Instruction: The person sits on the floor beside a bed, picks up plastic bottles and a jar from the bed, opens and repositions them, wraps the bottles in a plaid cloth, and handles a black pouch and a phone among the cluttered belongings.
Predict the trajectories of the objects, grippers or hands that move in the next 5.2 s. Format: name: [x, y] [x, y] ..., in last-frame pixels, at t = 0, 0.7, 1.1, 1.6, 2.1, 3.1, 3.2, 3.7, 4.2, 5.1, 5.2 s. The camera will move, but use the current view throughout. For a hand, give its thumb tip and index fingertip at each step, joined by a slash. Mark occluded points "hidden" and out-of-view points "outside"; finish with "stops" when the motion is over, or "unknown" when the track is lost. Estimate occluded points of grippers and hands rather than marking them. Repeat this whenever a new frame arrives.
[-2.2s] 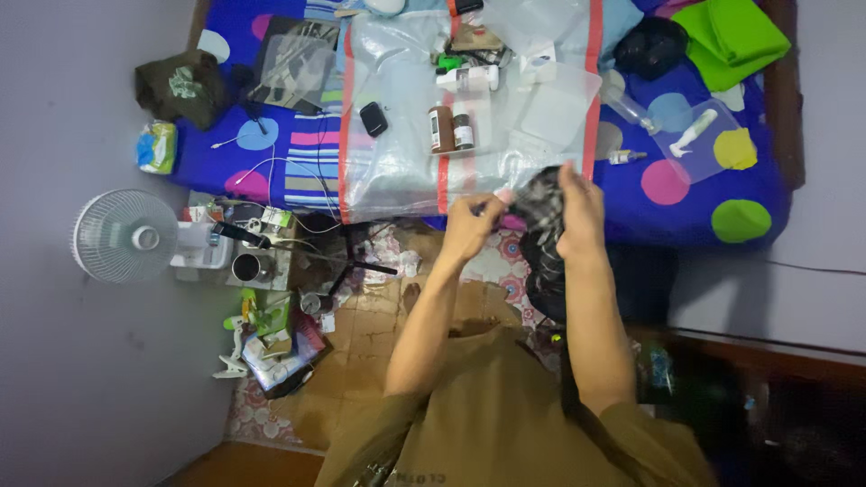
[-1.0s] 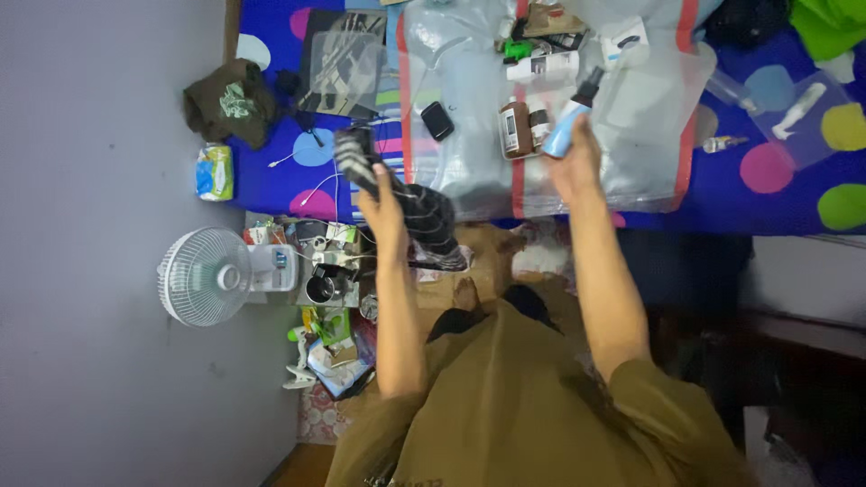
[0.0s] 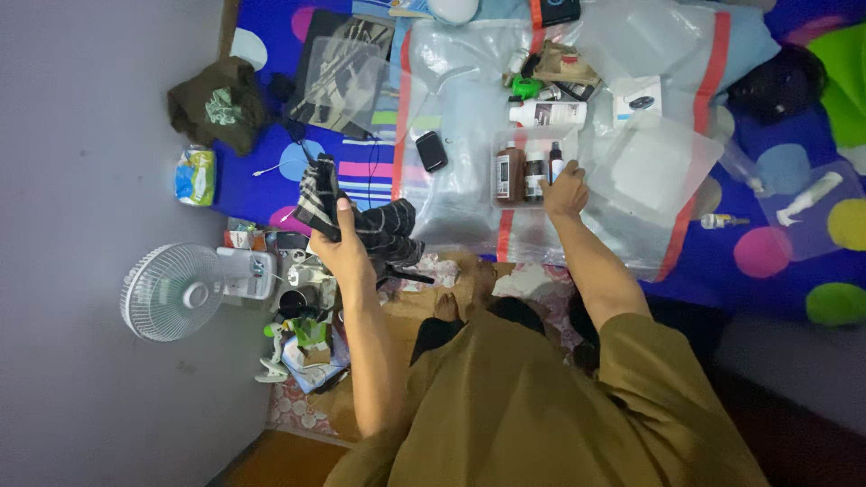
black plaid cloth: [360, 221] [361, 226] [360, 238] [346, 237] [330, 246] [385, 169] [394, 169] [402, 156] [395, 161] [473, 281] [501, 223]
black spouted pouch with gold print: [568, 91] [568, 91] [568, 91] [568, 91] [568, 91] [568, 91] [568, 91] [568, 91] [556, 72] [453, 222] [427, 283]
left hand: [340, 200]/[343, 197] [336, 206]/[343, 203] [331, 214]/[341, 211] [319, 229]/[334, 227] [305, 250]/[326, 250] [357, 173]/[375, 158] [360, 170]/[372, 154] [370, 163]/[374, 156] [370, 168]/[378, 163] [456, 257]/[459, 210] [447, 276]/[449, 232]
right hand: [540, 179]/[571, 163] [542, 202]/[550, 203] [535, 195]/[542, 193] [486, 187]/[485, 179] [449, 183]/[453, 168] [578, 153]/[583, 142] [581, 136]/[591, 120] [549, 91]/[557, 87] [563, 94]/[565, 90] [516, 220]/[537, 175] [492, 286]/[499, 246]

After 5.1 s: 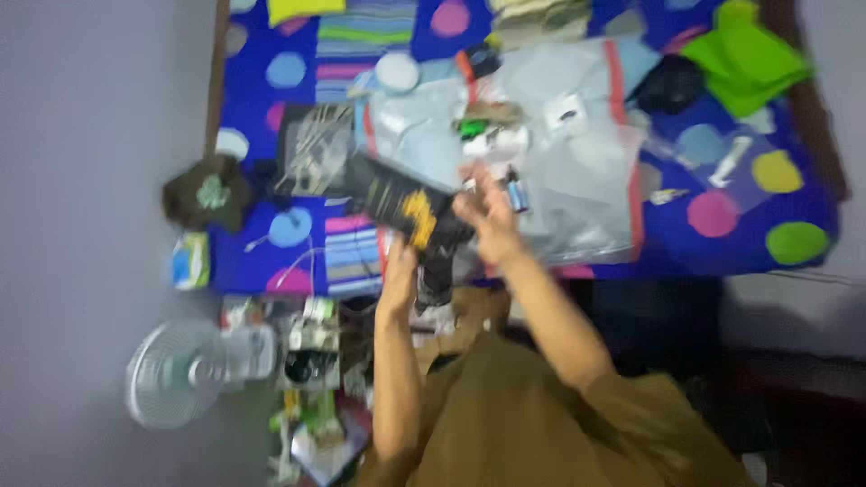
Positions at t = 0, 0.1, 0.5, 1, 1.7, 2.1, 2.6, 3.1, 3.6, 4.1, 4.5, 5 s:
black plaid cloth: [436, 271] [448, 214] [489, 272] [573, 364] [715, 359] [747, 422] [579, 336] [554, 329] [583, 347] [623, 344] [625, 345] [635, 349]
black spouted pouch with gold print: [403, 206] [390, 259] [447, 315] [617, 369] [617, 332] [574, 316] [558, 290] [548, 308] [605, 383] [595, 302] [589, 308] [636, 351]
left hand: [415, 247]/[414, 216] [410, 264]/[409, 234] [466, 311]/[462, 292] [614, 372]/[616, 331] [574, 301]/[577, 287] [528, 289]/[530, 265] [509, 297]/[558, 288] [493, 298]/[536, 280] [581, 354]/[550, 273] [575, 306]/[585, 296] [557, 304]/[573, 283] [577, 338]/[590, 309]
right hand: [456, 205]/[466, 170] [447, 258]/[448, 228] [524, 294]/[490, 277] [619, 309]/[599, 303] [729, 346]/[731, 332] [792, 350]/[769, 352] [569, 369]/[552, 365] [530, 360]/[529, 329] [560, 365]/[588, 316] [654, 297]/[659, 295] [648, 301]/[657, 290] [703, 289]/[699, 275]

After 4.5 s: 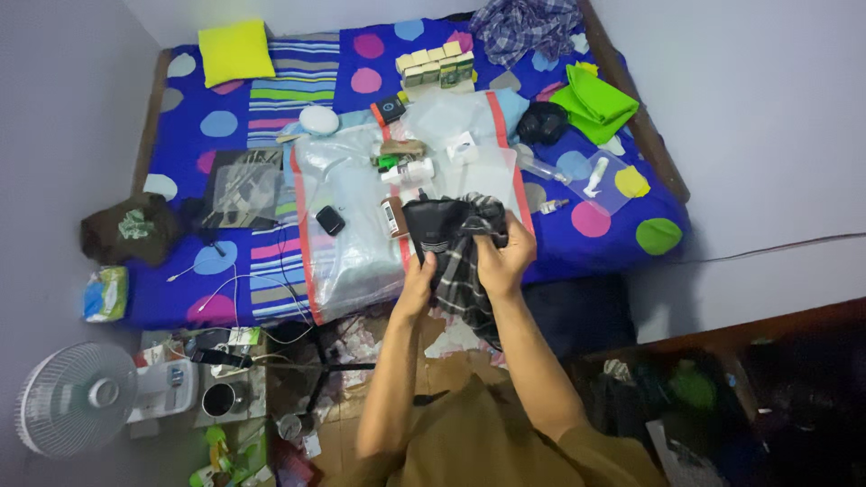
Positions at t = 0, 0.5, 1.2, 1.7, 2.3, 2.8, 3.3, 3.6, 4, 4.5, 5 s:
black plaid cloth: [470, 260] [485, 270] [452, 234] [378, 272] [394, 288] [440, 292] [494, 249] [467, 262] [477, 257] [483, 236] [409, 247]
black spouted pouch with gold print: [436, 230] [461, 242] [432, 226] [380, 225] [387, 229] [435, 236] [442, 222] [439, 217] [472, 205] [426, 203] hidden
left hand: [429, 249]/[447, 239] [439, 266]/[455, 250] [413, 250]/[435, 234] [376, 261]/[398, 246] [365, 255]/[373, 214] [423, 255]/[433, 252] [420, 237]/[435, 221] [407, 231]/[422, 213] [420, 248]/[457, 228] [386, 249]/[416, 222] [365, 257]/[399, 229]
right hand: [478, 219]/[484, 210] [521, 211]/[516, 201] [443, 252]/[456, 206] [356, 240]/[336, 192] [385, 262]/[392, 224] [448, 242]/[453, 231] [491, 241]/[490, 233] [470, 278]/[464, 243] [464, 226]/[453, 181] [416, 243]/[396, 213] [366, 199]/[369, 184]

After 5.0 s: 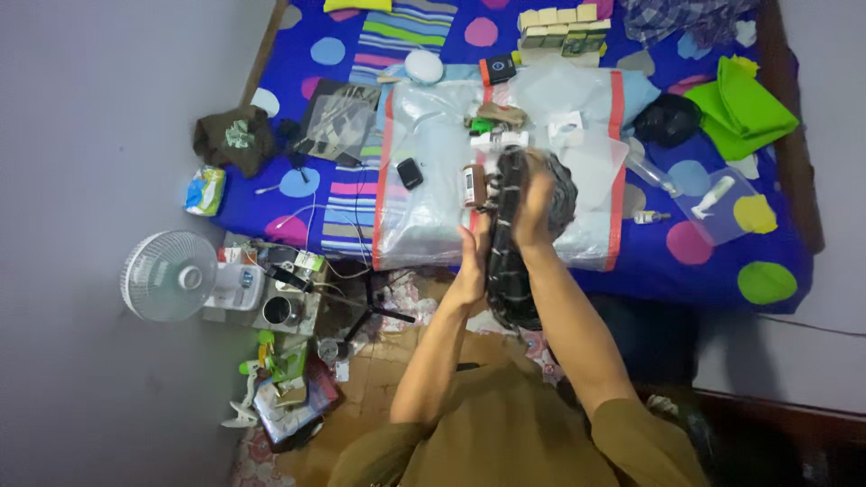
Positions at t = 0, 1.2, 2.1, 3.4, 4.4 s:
black plaid cloth: [514, 237] [469, 241] [472, 199] [496, 269] [567, 230]
black spouted pouch with gold print: hidden [452, 194] [481, 186] [475, 201] [472, 225]
left hand: [459, 230]/[497, 208] [414, 208]/[432, 181] [455, 222]/[488, 212] [495, 232]/[509, 228] [460, 223]/[480, 221]
right hand: [483, 175]/[490, 159] [456, 255]/[482, 209] [475, 227]/[465, 182] [468, 212]/[471, 171] [584, 216]/[579, 188]

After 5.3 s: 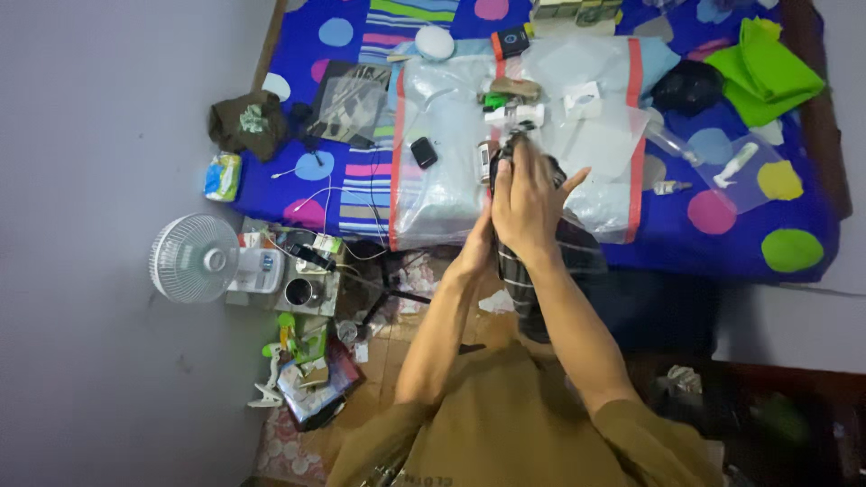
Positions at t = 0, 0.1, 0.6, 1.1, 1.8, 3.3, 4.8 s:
black plaid cloth: [558, 250] [564, 250] [517, 250] [544, 259] [522, 192] [501, 223] [502, 243]
black spouted pouch with gold print: [509, 176] [506, 175] [502, 173] [465, 170] [486, 181] [507, 180] [468, 177]
left hand: [485, 202]/[518, 194] [485, 200]/[514, 189] [486, 199]/[507, 187] [425, 191]/[467, 183] [458, 195]/[496, 188] [414, 209]/[465, 175] [459, 178]/[478, 176]
right hand: [499, 169]/[514, 138] [496, 166]/[502, 134] [488, 183]/[470, 169] [473, 244]/[460, 210] [499, 211]/[525, 179] [465, 242]/[475, 201] [510, 214]/[501, 199]

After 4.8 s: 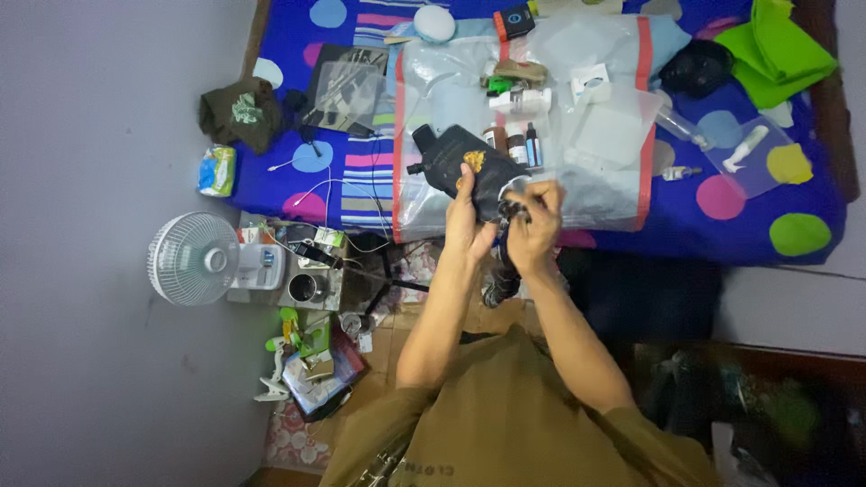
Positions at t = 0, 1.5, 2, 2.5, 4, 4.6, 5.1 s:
black plaid cloth: [509, 237] [543, 213] [506, 167] [468, 199] [478, 224] [392, 155] [317, 99]
black spouted pouch with gold print: [471, 168] [454, 167] [501, 151] [480, 159] [408, 172] [349, 143] [297, 147]
left hand: [462, 169]/[481, 166] [473, 180]/[465, 168] [458, 191]/[505, 175] [462, 194]/[502, 181] [352, 191]/[392, 168] [331, 153]/[346, 145] [269, 143]/[281, 148]
right hand: [516, 206]/[506, 192] [579, 181]/[573, 172] [493, 211]/[488, 170] [465, 234]/[453, 194] [383, 220]/[378, 180] [384, 101]/[356, 150] [310, 39]/[311, 59]

